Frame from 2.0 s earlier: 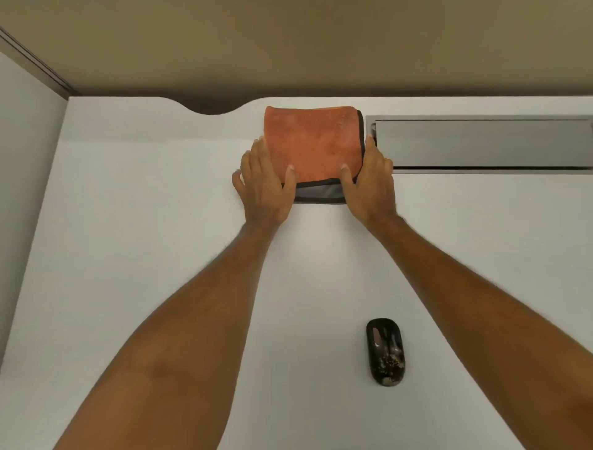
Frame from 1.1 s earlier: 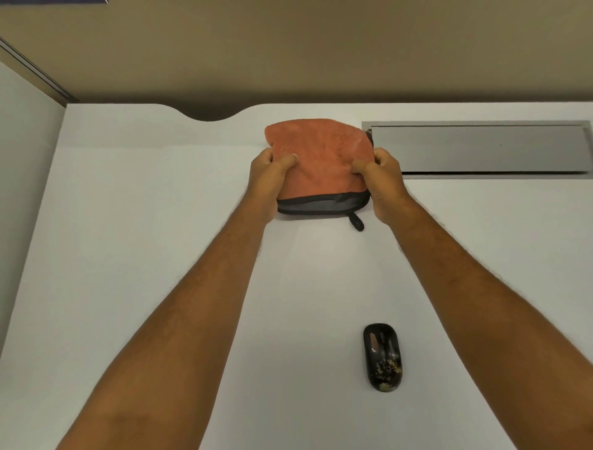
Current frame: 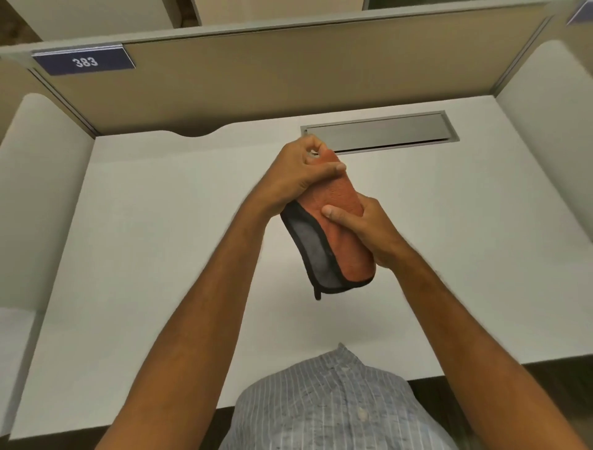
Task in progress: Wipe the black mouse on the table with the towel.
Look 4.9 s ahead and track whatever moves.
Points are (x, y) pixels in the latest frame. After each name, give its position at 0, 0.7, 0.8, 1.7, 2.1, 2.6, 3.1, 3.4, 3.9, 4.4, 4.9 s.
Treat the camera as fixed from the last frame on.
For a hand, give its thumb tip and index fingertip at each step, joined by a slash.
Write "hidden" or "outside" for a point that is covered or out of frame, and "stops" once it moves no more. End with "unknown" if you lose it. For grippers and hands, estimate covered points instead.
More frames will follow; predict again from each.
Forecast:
orange towel with grey underside: (332, 225) (367, 259) (366, 259) (340, 237) (338, 258) (341, 294) (334, 267) (339, 276) (347, 309) (333, 269) (339, 285)
left hand: (346, 163)/(331, 159) (365, 219)/(365, 219) (364, 218)/(366, 218) (336, 285)/(316, 243) (336, 280)/(318, 246) (336, 281)/(317, 244) (332, 281)/(316, 244) (335, 283)/(317, 244) (334, 284)/(316, 244) (330, 279)/(317, 245) (334, 283)/(317, 244)
right hand: (324, 205)/(325, 192) (390, 236)/(369, 233) (389, 241)/(368, 236) (345, 257)/(347, 222) (328, 261)/(335, 235) (335, 305)/(341, 270) (324, 244)/(328, 231) (334, 279)/(339, 250) (343, 304)/(344, 282) (329, 245)/(331, 233) (339, 289)/(341, 259)

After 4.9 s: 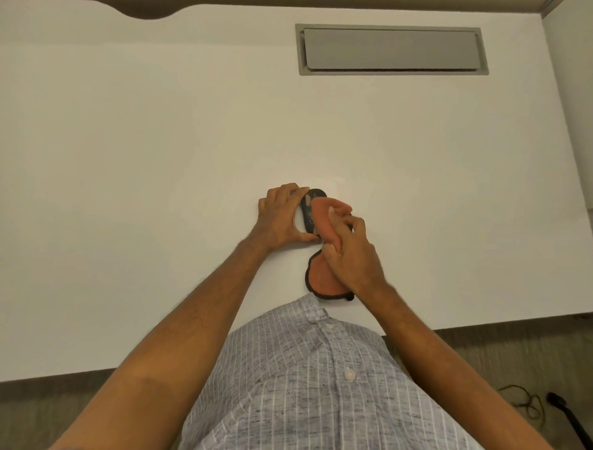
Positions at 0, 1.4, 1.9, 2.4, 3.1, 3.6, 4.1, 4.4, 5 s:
orange towel with grey underside: (327, 241) (324, 228) (298, 229) (289, 223) (313, 221) (311, 242) (311, 221) (308, 218) (310, 247)
left hand: (321, 239)/(305, 191) (273, 190)/(306, 198) (286, 203)/(293, 202) (299, 195)/(296, 191) (322, 204)/(311, 191) (318, 259)/(315, 228) (322, 189)/(318, 172) (320, 223)/(313, 195) (309, 268)/(320, 227)
right hand: (327, 246)/(333, 212) (343, 219)/(330, 206) (316, 225)/(316, 222) (326, 226)/(329, 196) (327, 225)/(319, 201) (328, 223)/(326, 199) (326, 229)/(325, 196) (325, 223)/(322, 209) (334, 225)/(329, 201)

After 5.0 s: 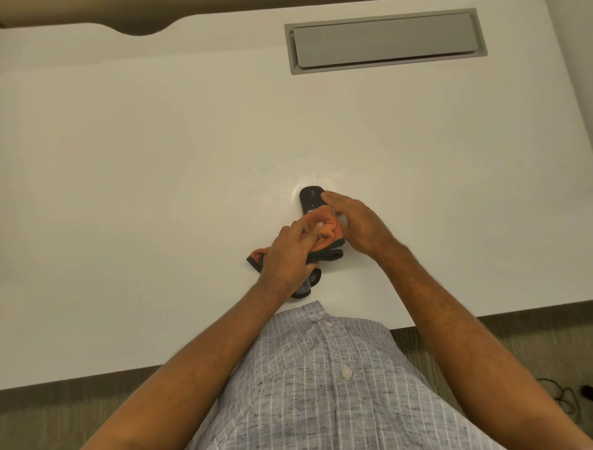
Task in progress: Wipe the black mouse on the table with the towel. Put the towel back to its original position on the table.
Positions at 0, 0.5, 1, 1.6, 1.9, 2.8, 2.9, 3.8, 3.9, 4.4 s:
orange towel with grey underside: (310, 244) (308, 252) (296, 239) (303, 216) (305, 239) (277, 225) (282, 217) (304, 177) (299, 169) (274, 110)
left hand: (310, 265)/(318, 224) (315, 266)/(319, 237) (305, 217)/(298, 203) (309, 224)/(309, 197) (306, 257)/(313, 220) (274, 205)/(274, 199) (274, 199)/(276, 196) (294, 133)/(293, 145) (285, 125)/(289, 136) (221, 76)/(231, 75)
right hand: (333, 221)/(327, 197) (321, 211)/(324, 193) (324, 213)/(323, 194) (323, 210)/(322, 198) (327, 211)/(323, 194) (324, 213)/(324, 193) (327, 207)/(327, 191) (304, 148)/(284, 155) (302, 142)/(286, 149) (296, 71)/(299, 84)

